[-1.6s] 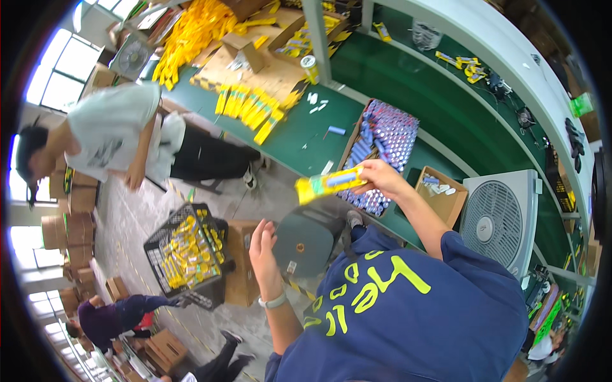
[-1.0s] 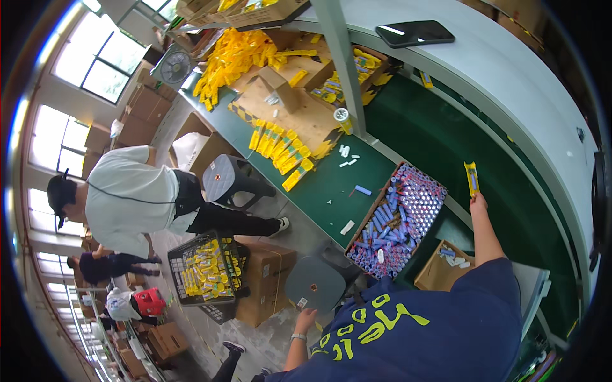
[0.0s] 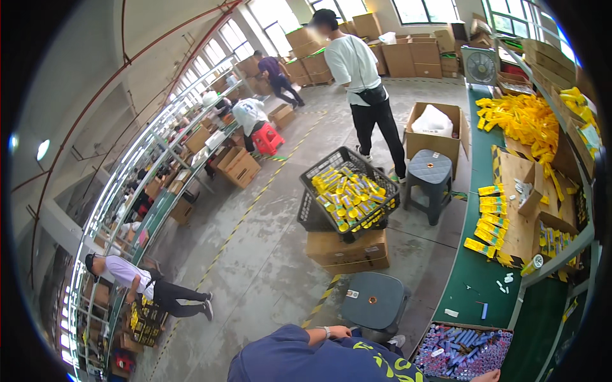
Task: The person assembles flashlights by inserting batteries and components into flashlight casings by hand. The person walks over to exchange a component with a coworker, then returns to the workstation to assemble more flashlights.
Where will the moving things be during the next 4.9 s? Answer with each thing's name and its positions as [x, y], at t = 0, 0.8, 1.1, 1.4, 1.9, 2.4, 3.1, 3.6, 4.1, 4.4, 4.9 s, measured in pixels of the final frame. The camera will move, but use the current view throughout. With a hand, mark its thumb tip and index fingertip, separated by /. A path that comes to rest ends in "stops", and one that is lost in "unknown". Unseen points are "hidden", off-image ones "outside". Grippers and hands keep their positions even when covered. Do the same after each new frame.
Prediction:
yellow flashlight casing: [479, 248] [479, 248] [479, 248] [479, 243] [466, 276] [445, 295] [452, 311] [453, 305] [457, 302] [457, 311] [453, 318]
left hand: [351, 339]/[351, 336] [388, 307]/[389, 306] [429, 294]/[432, 290] [469, 244]/[472, 229] [459, 271]/[471, 262] [436, 296]/[452, 300] [445, 309]/[456, 310] [447, 306]/[455, 309] [451, 304]/[459, 305] [449, 313]/[459, 315] [442, 320]/[456, 319]
right hand: [496, 369]/[495, 370] [408, 380]/[410, 378] outside outside [441, 318]/[450, 317] [437, 301]/[439, 304] [434, 312]/[438, 313] [446, 329]/[449, 330] [462, 344]/[463, 345] [451, 329]/[460, 332] [445, 319]/[450, 324]

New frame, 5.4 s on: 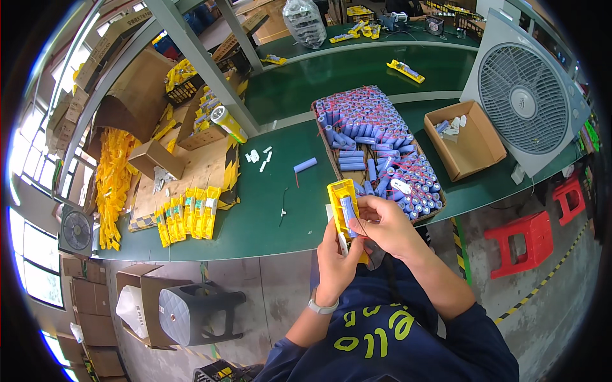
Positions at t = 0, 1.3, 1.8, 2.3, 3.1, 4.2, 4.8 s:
yellow flashlight casing: [346, 216] [311, 208] stops
yellow flashlight casing: [209, 212] [211, 209] [223, 231] [293, 230] [323, 211] [298, 215] [329, 200]
purple cylindrical battery: [349, 216] [317, 197] stops
left hand: [360, 238]/[348, 213] [219, 228]/[201, 232] [215, 234]/[205, 224] [298, 241]/[295, 212] [326, 227]/[333, 216] [310, 224]/[315, 214] [341, 210]/[342, 202]
right hand: [349, 221]/[346, 211] [370, 231]/[364, 218] [346, 229]/[341, 219] [302, 236]/[304, 231] [342, 247]/[338, 233] [362, 161]/[360, 157] [379, 192]/[372, 184]

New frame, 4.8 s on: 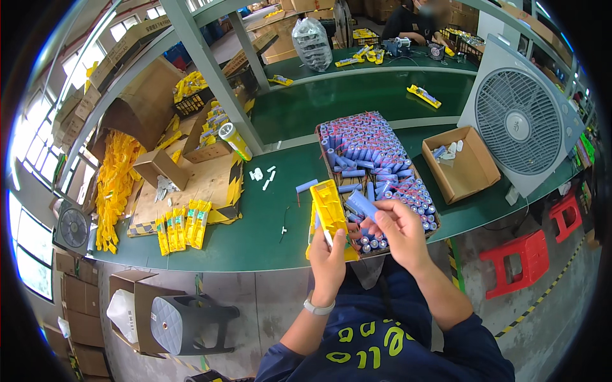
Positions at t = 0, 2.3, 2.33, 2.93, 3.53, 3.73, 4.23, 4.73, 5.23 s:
yellow flashlight casing: [332, 218] [295, 227] stops
yellow flashlight casing: [201, 224] [201, 224] [201, 224] [204, 223] [227, 256] [269, 256] [306, 235] [312, 233] [306, 228]
purple cylindrical battery: [364, 206] [298, 215] stops
left hand: [341, 229]/[343, 222] [302, 215]/[297, 215] [303, 214]/[298, 213] [210, 239]/[194, 237] [211, 257]/[216, 239] [259, 262]/[267, 233] [314, 260]/[307, 241] [320, 256]/[309, 234] [314, 246]/[308, 230]
right hand: [378, 213]/[371, 205] [356, 254]/[353, 233] [355, 256]/[352, 235] [378, 244]/[375, 231] [319, 253]/[314, 240] [284, 262]/[283, 250] [315, 249]/[317, 240] [333, 253]/[334, 242] [333, 268]/[325, 254]

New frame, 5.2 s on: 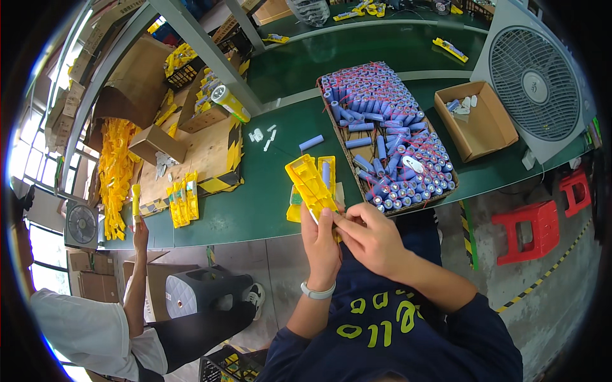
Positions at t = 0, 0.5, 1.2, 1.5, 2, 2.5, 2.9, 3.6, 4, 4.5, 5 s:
yellow flashlight casing: [313, 189] [311, 198] [356, 175] [355, 180] [362, 183] [355, 191] [253, 201] [276, 190] stops
yellow flashlight casing: [192, 197] [192, 197] [192, 197] [192, 197] [192, 197] [192, 197] [192, 197] [192, 197] [193, 195] [190, 210] [290, 217]
purple cylindrical battery: hidden hidden [366, 172] [359, 178] [365, 182] [358, 185] [249, 187] [277, 178] stops
left hand: [323, 209]/[316, 191] [323, 210]/[320, 197] [369, 196]/[350, 174] [369, 199]/[358, 179] [375, 206]/[366, 186] [363, 210]/[358, 194] [255, 195]/[258, 195] [225, 185]/[210, 187] [209, 207]/[191, 211] [195, 212]/[184, 216] [279, 230]/[289, 193]
right hand: [344, 234]/[336, 219] [367, 141]/[364, 139] [359, 190]/[372, 168] [366, 182]/[372, 161] [365, 197]/[357, 177] [356, 204]/[355, 183] [349, 199]/[341, 177] [396, 215]/[388, 198] [397, 208]/[391, 192] [395, 214]/[388, 197] [306, 229]/[308, 214]

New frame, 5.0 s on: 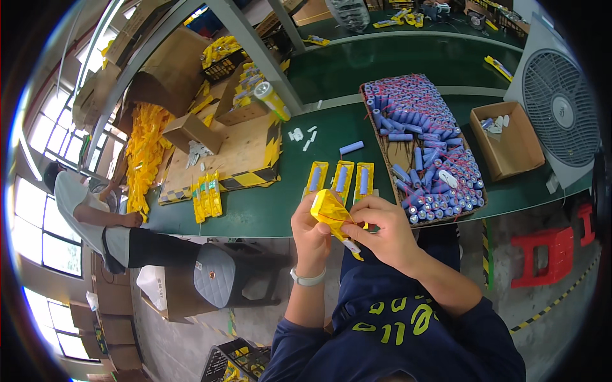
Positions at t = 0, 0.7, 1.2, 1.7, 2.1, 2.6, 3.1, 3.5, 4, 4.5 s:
yellow flashlight casing: [335, 219] [370, 194] [380, 189] [367, 200] [354, 192] [388, 186] [390, 188] [390, 192] [396, 198] [357, 214]
purple cylindrical battery: hidden hidden hidden hidden [405, 127] [400, 184] [399, 187] [395, 193] [399, 197] [356, 209]
left hand: [322, 230]/[330, 195] [374, 226]/[372, 202] [382, 212]/[386, 200] [374, 213]/[380, 202] [364, 204]/[368, 197] [399, 202]/[396, 194] [402, 209]/[394, 199] [404, 211]/[396, 208] [408, 221]/[403, 217] [358, 223]/[362, 214]
right hand: [346, 232]/[349, 217] [392, 232]/[394, 218] [397, 235]/[395, 219] [401, 132]/[404, 130] [413, 131]/[416, 130] [412, 200]/[415, 179] [404, 202]/[407, 190] [401, 202]/[404, 196] [400, 207]/[398, 192] [382, 226]/[381, 195]

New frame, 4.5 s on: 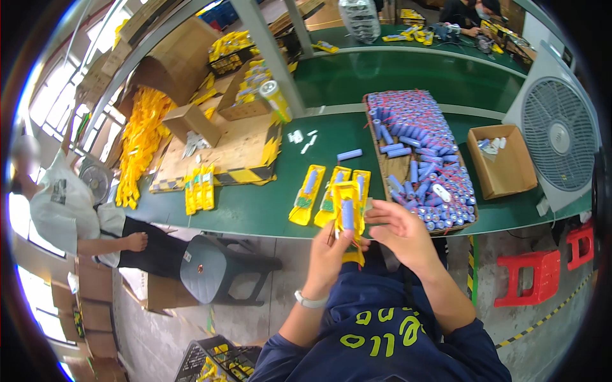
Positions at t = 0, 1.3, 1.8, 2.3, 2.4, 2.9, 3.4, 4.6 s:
yellow flashlight casing: [348, 220] [285, 193] stops
yellow flashlight casing: [208, 187] [206, 188] [206, 201] [341, 245] [347, 244] [363, 234] [361, 215] [348, 204]
purple cylindrical battery: [348, 215] [288, 182] stops
left hand: [349, 229]/[353, 221] [214, 202]/[198, 211] [190, 213]/[182, 209] [332, 249]/[323, 212] [338, 248]/[326, 213] [358, 252]/[348, 222] [356, 238]/[352, 218] [357, 219]/[353, 200]
right hand: [373, 232]/[374, 203] [420, 232]/[414, 222] [421, 236]/[415, 224] [345, 263]/[348, 241] [347, 258]/[351, 238] [364, 242]/[367, 236] [368, 250]/[370, 243] [404, 155]/[402, 150]

